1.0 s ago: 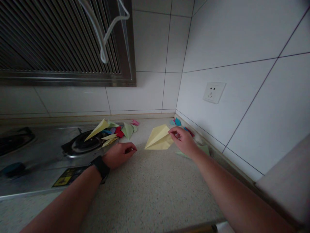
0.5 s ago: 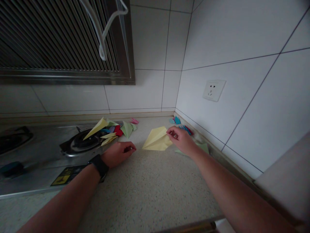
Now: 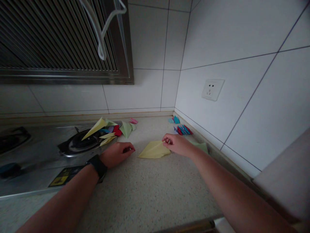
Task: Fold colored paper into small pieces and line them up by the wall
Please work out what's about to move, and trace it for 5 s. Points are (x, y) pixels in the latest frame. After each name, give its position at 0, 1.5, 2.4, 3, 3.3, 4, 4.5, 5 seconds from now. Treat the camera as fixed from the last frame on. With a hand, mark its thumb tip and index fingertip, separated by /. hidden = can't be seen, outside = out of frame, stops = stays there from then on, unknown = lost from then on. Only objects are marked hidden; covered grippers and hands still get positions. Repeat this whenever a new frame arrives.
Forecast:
large yellow paper airplane: (155, 150) (166, 133) (187, 125) (192, 145) (191, 149) (190, 151) (190, 152) (188, 151)
right hand: (165, 144)/(163, 142) (178, 127)/(176, 127) (197, 125)/(196, 128) (203, 136)/(201, 140) (204, 141)/(200, 140) (192, 148)/(190, 148) stops

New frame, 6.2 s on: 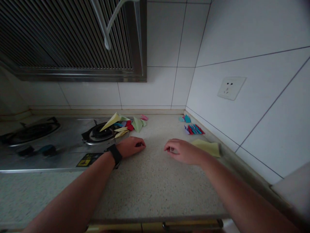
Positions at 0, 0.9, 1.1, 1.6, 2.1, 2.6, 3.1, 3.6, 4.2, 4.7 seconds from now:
small yellow folded paper boat: (121, 129) (121, 129) (121, 129) (121, 129) (121, 129) (121, 129) (122, 129) (138, 130) (157, 146) (157, 147)
left hand: (145, 147)/(145, 148) (145, 148)/(145, 148) (145, 148)/(144, 149) (144, 148)/(144, 149) (128, 133)/(127, 135) (121, 138)/(118, 135) (117, 137)/(117, 137) (133, 133)/(132, 132) (149, 145)/(150, 144) (151, 146)/(152, 146)
right hand: (170, 153)/(165, 152) (169, 148)/(168, 147) (178, 143)/(181, 145) (182, 146)/(189, 148) (178, 144)/(183, 146) (177, 147)/(179, 148) (175, 147)/(177, 148) (173, 147)/(174, 147) (163, 153)/(161, 146) (163, 151)/(161, 147)

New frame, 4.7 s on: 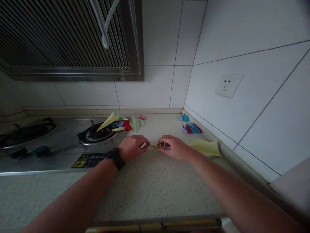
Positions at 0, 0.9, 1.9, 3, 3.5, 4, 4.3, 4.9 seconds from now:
small yellow folded paper boat: (155, 146) (155, 143) (156, 145) (154, 146) (155, 144) (157, 139) (156, 141) (155, 143)
left hand: (148, 146)/(149, 146) (150, 143)/(152, 139) (153, 148)/(153, 151) (153, 149)/(154, 150) (154, 147)/(154, 148) (153, 142)/(153, 141) (154, 145)/(154, 146) (154, 146)/(152, 150)
right hand: (160, 150)/(158, 147) (161, 145)/(160, 145) (156, 147)/(156, 146) (156, 148)/(156, 148) (157, 145)/(157, 146) (159, 141)/(160, 142) (159, 145)/(160, 145) (159, 147)/(159, 148)

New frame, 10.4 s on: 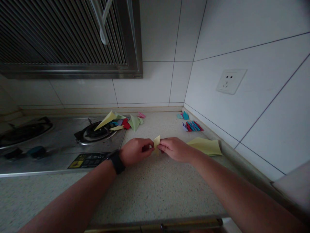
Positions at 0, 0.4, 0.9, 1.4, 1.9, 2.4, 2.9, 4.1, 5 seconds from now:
small yellow folded paper boat: (156, 143) (159, 140) (159, 139) (153, 144) (154, 140) (155, 142) (151, 140) (180, 122) (181, 127)
left hand: (153, 150)/(154, 150) (153, 148)/(156, 144) (152, 143)/(154, 140) (152, 140)/(150, 144) (148, 135)/(147, 138) (147, 135)/(145, 139) (144, 132)/(143, 136) (148, 141)/(148, 143) (149, 145)/(148, 148)
right hand: (158, 147)/(160, 151) (160, 140)/(161, 148) (160, 140)/(164, 147) (159, 149)/(161, 149) (163, 143)/(165, 147) (165, 144)/(165, 147) (163, 146)/(162, 145) (182, 138)/(183, 128) (181, 142)/(184, 135)

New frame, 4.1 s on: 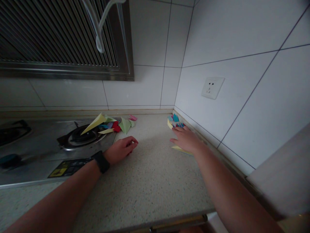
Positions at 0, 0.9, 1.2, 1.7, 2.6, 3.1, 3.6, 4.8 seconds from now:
left hand: (138, 144)/(138, 146) (138, 148)/(138, 150) (138, 148)/(138, 151) (138, 149)/(138, 152) stops
right hand: (172, 140)/(172, 130) (170, 143)/(173, 137) (171, 142)/(174, 137) (171, 142)/(173, 135) (171, 143)/(173, 135) (176, 134)/(176, 132) (181, 134)/(181, 134) (178, 136)/(180, 134)

